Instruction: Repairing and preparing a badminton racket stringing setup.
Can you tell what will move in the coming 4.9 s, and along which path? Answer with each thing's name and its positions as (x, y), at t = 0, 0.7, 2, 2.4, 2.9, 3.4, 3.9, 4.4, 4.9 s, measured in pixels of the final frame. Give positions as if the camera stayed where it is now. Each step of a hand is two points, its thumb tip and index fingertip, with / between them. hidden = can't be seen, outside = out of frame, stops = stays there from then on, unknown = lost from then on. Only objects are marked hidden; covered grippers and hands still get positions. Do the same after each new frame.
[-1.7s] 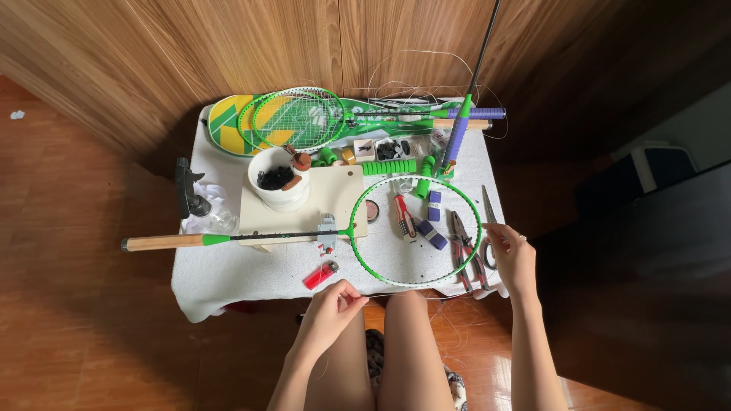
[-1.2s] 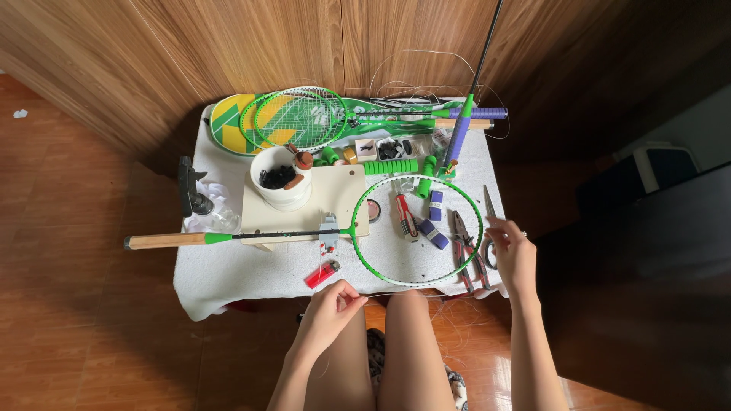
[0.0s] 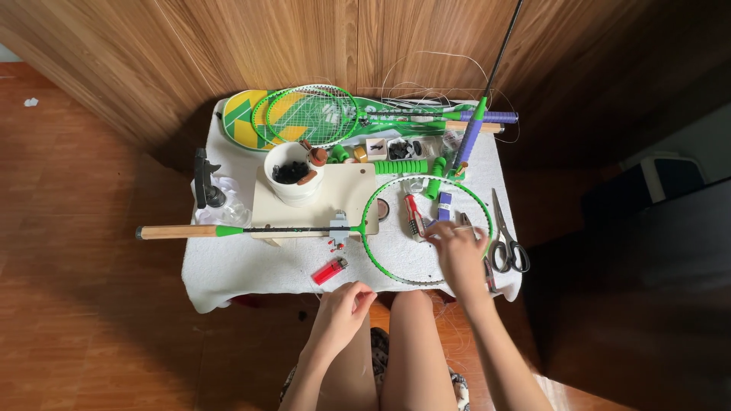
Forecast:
white racket string: (432, 280) (434, 253) (432, 254) (433, 255) (427, 247) (429, 239) (430, 237) (376, 241) (346, 251)
left hand: (375, 295)/(368, 294) (353, 256)/(354, 248) (351, 252)/(357, 245) (357, 245)/(359, 236) (356, 244)/(354, 236) (359, 238)/(352, 235) (353, 235)/(348, 235) (318, 258)/(314, 259) (157, 348)/(161, 341)
right hand: (434, 235)/(430, 232) (378, 236)/(379, 232) (378, 236)/(376, 228) (378, 234)/(374, 229) (373, 231)/(371, 218) (370, 231)/(367, 219) (363, 232)/(360, 211) (421, 260)/(418, 243) (539, 344)/(538, 333)

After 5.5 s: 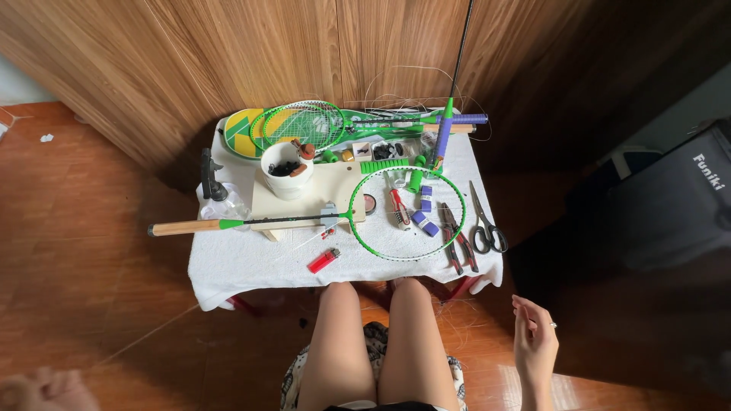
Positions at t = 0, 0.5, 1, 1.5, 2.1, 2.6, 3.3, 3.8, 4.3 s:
white racket string: (299, 247) (291, 247) (316, 211) (337, 173) (471, 160) (487, 176) (512, 222) (368, 213) (360, 217)
white cup of black grommets: (287, 170) (287, 170) (287, 170) (289, 167) (278, 153) (283, 169) stops
left hand: (25, 378)/(27, 383) (43, 343)/(28, 348) (277, 206)/(271, 182) (287, 186)/(287, 182) (285, 173)/(278, 169) (289, 185)/(286, 181) (272, 212)/(267, 168) (92, 327)/(94, 281) (69, 337)/(71, 293)
right hand: (519, 309)/(516, 299) (519, 304)/(516, 294) (381, 193)/(378, 179) (336, 173)/(334, 169) (487, 162)/(481, 161) (512, 196)/(511, 192) (565, 219)/(562, 213) (492, 265)/(481, 258) (461, 243)/(454, 235)

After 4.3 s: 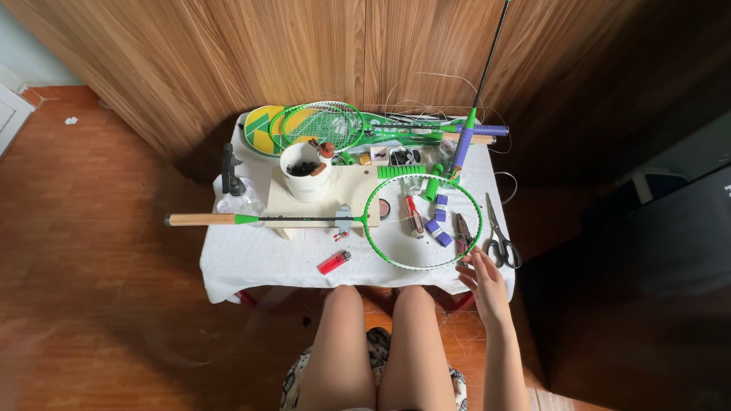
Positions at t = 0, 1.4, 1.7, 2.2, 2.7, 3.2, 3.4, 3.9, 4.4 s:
white racket string: (383, 224) hidden (385, 225) (389, 224) (325, 230) (264, 251) (215, 323) (341, 286) (384, 276)
right hand: (477, 255)/(470, 246) (491, 265)/(482, 257) (503, 221)/(490, 221) (487, 181)/(490, 165) (476, 226)/(482, 202) (476, 222)/(481, 200) (477, 223)/(481, 203) (384, 286)/(379, 264) (392, 277)/(389, 266)

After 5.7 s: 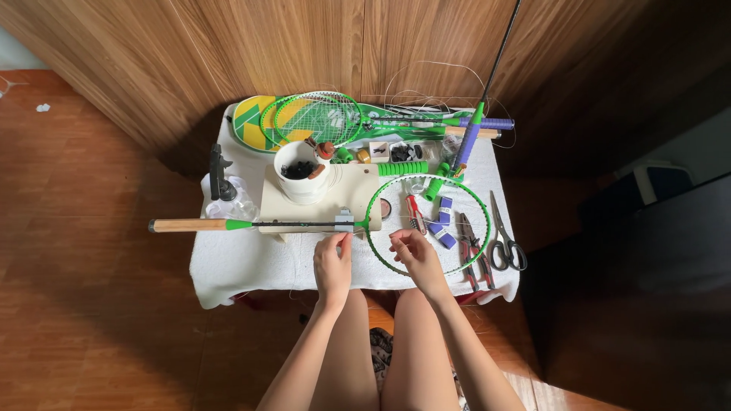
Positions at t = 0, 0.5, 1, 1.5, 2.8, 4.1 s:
white racket string: (371, 235) (371, 233) (370, 231) (418, 223) (490, 231) (489, 232)
left hand: (350, 237)/(346, 237) (351, 234)/(348, 235) (362, 232)/(360, 231) (391, 230)/(386, 222) (480, 222)/(477, 223) (478, 222)/(475, 224)
right hand: (395, 240)/(393, 239) (396, 239)/(393, 239) (371, 230)/(375, 227) (460, 237)/(459, 230) (512, 242)/(513, 236) (511, 241)/(510, 234)

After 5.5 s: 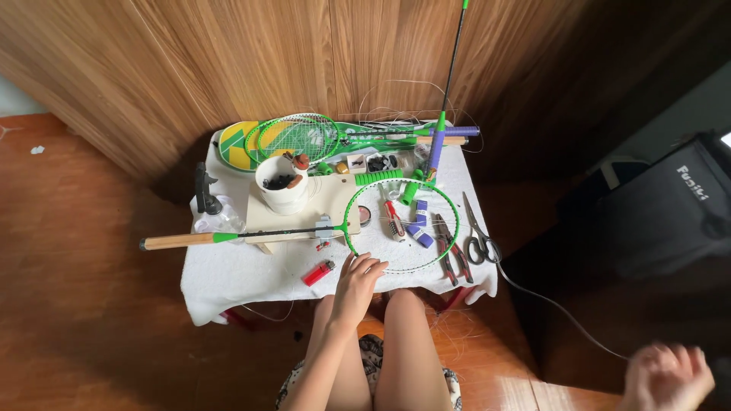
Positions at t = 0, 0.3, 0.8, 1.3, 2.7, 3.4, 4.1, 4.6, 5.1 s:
white racket string: (543, 299) (497, 326) (506, 260) (544, 295) hidden (457, 229) (468, 228) (473, 231) (455, 234)
left hand: (381, 275)/(385, 263) (376, 273)/(382, 262) (373, 274)/(380, 267) (376, 273)/(383, 268) (374, 270)/(380, 267) (347, 253)/(337, 212) (341, 250)/(340, 220) (333, 240)/(341, 221) (329, 233)/(338, 222)
right hand: (692, 362)/(687, 368) (520, 236)/(521, 230) (527, 282)/(529, 285) (626, 343)/(638, 349) unknown

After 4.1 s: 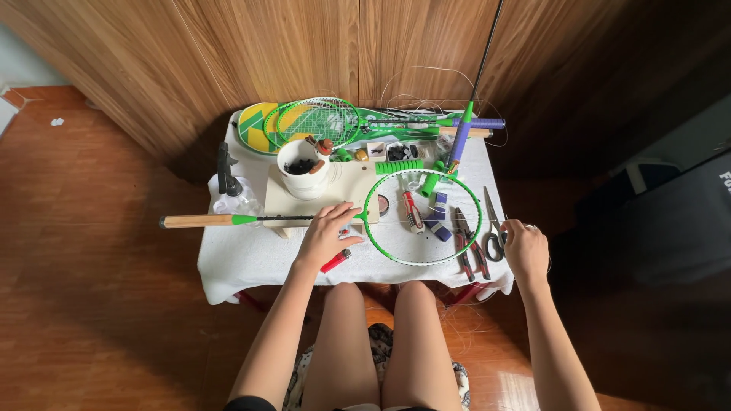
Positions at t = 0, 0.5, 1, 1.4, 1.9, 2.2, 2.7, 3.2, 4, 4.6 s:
white racket string: (489, 221) (495, 225) (477, 228) (481, 228) (482, 229) (480, 228) (470, 219) (447, 221) (443, 224) (424, 218)
left hand: (360, 239)/(359, 209) (352, 229)/(360, 209) (349, 221)/(358, 210) (346, 218)/(356, 211) (348, 218)/(357, 211) (348, 218)/(357, 212) (348, 218)/(356, 211) (347, 218)/(355, 211) (348, 218)/(355, 211) (357, 231)/(355, 226)
right hand: (510, 223)/(506, 226) (511, 230)/(509, 224) (488, 229)/(483, 218) (492, 225)/(492, 226) (490, 224)/(490, 227) (487, 224)/(487, 227) (473, 223)/(475, 217) (381, 227)/(379, 224) (374, 225)/(372, 222) (369, 221)/(372, 213)

